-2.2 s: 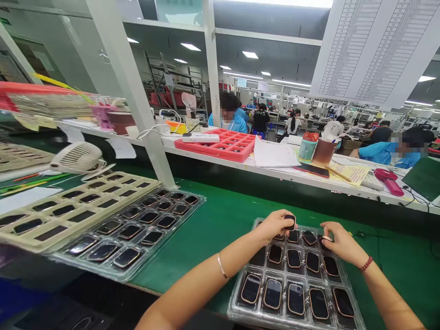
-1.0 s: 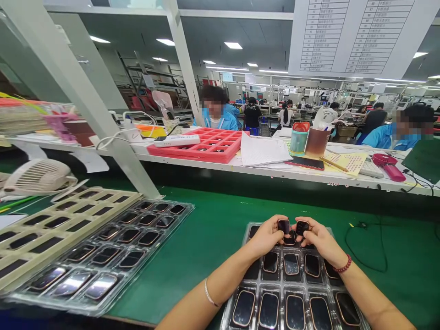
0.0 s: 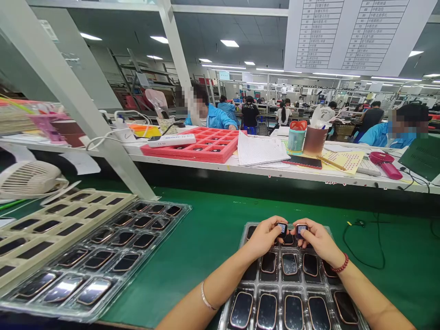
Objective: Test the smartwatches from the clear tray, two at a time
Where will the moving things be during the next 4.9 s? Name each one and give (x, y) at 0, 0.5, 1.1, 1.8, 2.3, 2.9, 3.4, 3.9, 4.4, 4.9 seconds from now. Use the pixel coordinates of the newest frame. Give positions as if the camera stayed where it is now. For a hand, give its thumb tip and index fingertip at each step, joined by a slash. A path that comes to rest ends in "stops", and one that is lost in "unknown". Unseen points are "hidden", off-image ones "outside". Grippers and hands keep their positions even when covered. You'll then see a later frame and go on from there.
left hand: (284, 227)/(288, 225) (285, 227)/(289, 227) (284, 232)/(288, 224) (283, 236)/(286, 221) (282, 223)/(287, 222) (283, 230)/(287, 223) (282, 231)/(287, 225) (282, 232)/(287, 225) stops

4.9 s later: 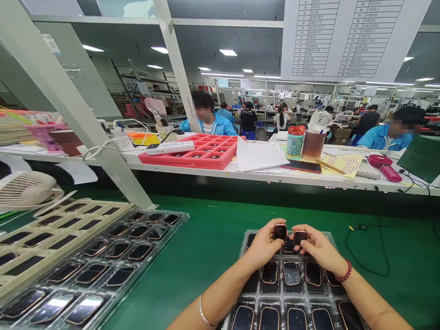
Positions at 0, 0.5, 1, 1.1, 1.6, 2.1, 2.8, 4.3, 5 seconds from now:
left hand: (282, 243)/(287, 223) (281, 245)/(288, 227) (281, 245)/(288, 227) (281, 244)/(288, 228) (282, 243)/(288, 225) (287, 237)/(288, 234) (283, 231)/(287, 228) (285, 243)/(286, 230) (283, 240)/(287, 224)
right hand: (298, 242)/(292, 231) (300, 241)/(293, 230) (301, 244)/(293, 230) (300, 242)/(293, 230) (299, 242)/(293, 231) (299, 240)/(293, 234) (299, 238)/(298, 240) (300, 244)/(296, 231) (302, 242)/(298, 233)

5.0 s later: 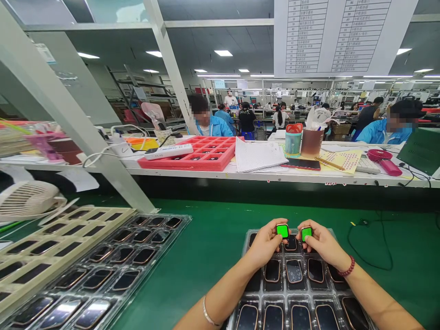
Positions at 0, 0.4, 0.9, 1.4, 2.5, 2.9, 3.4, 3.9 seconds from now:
right hand: (303, 239)/(299, 230) (304, 243)/(298, 227) (303, 238)/(294, 226) (301, 242)/(299, 216) (300, 240)/(297, 228) (301, 241)/(297, 230) stops

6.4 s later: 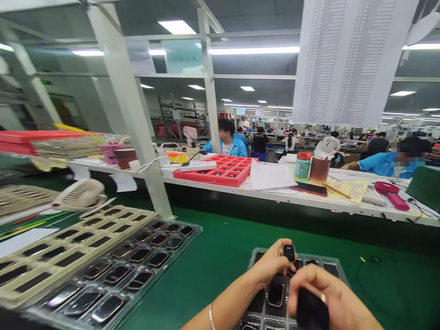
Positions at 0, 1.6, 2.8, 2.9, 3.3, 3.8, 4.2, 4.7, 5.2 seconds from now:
black smartwatch with rose-gold case: (289, 253) (279, 248) (287, 250) (288, 253) (289, 254) (289, 253) (289, 253) (282, 250) (260, 262)
black smartwatch with rose-gold case: hidden (311, 252) (301, 253) (299, 255) (297, 256) (298, 256) (297, 256) (300, 257) (332, 270)
left hand: (291, 265)/(292, 244) (277, 272)/(285, 243) (288, 252)/(289, 237) (290, 256)/(290, 240) (290, 258)/(290, 244) (291, 258)/(291, 247) (290, 255)/(291, 246) (288, 255)/(289, 245) (262, 261)/(267, 258)

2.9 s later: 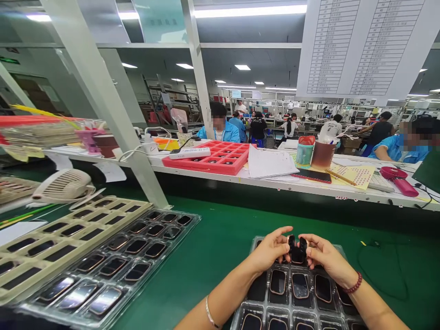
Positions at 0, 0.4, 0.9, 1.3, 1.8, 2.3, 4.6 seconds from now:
black smartwatch with rose-gold case: (291, 244) (292, 245) (293, 244) (293, 243) (285, 240) (262, 257) (262, 266)
black smartwatch with rose-gold case: (302, 246) (301, 246) (301, 247) (301, 246) (304, 248) (336, 258) hidden
black smartwatch with rose-gold case: (300, 285) (300, 285) (300, 285) (300, 285) (300, 285) (300, 285) (314, 260)
left hand: (293, 247)/(293, 229) (294, 249)/(293, 234) (295, 249)/(294, 237) (294, 246)/(294, 236) (291, 246)/(292, 235) (264, 255)/(269, 251) (251, 232)/(250, 231)
right hand: (305, 250)/(299, 238) (303, 251)/(297, 242) (304, 251)/(298, 242) (303, 251)/(297, 240) (303, 254)/(297, 240) (335, 259)/(331, 252) (306, 260)/(312, 261)

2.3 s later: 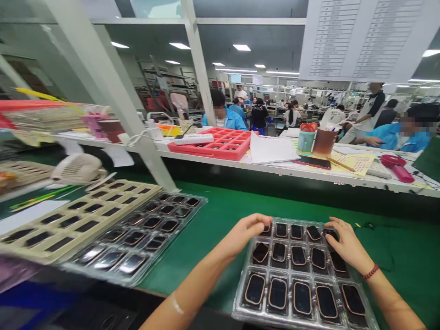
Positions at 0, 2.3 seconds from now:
black smartwatch with rose-gold case: (298, 256) (311, 234)
left hand: (267, 227)/(272, 225) (256, 207)/(255, 206)
right hand: (331, 235)/(328, 230) (304, 233)/(310, 235)

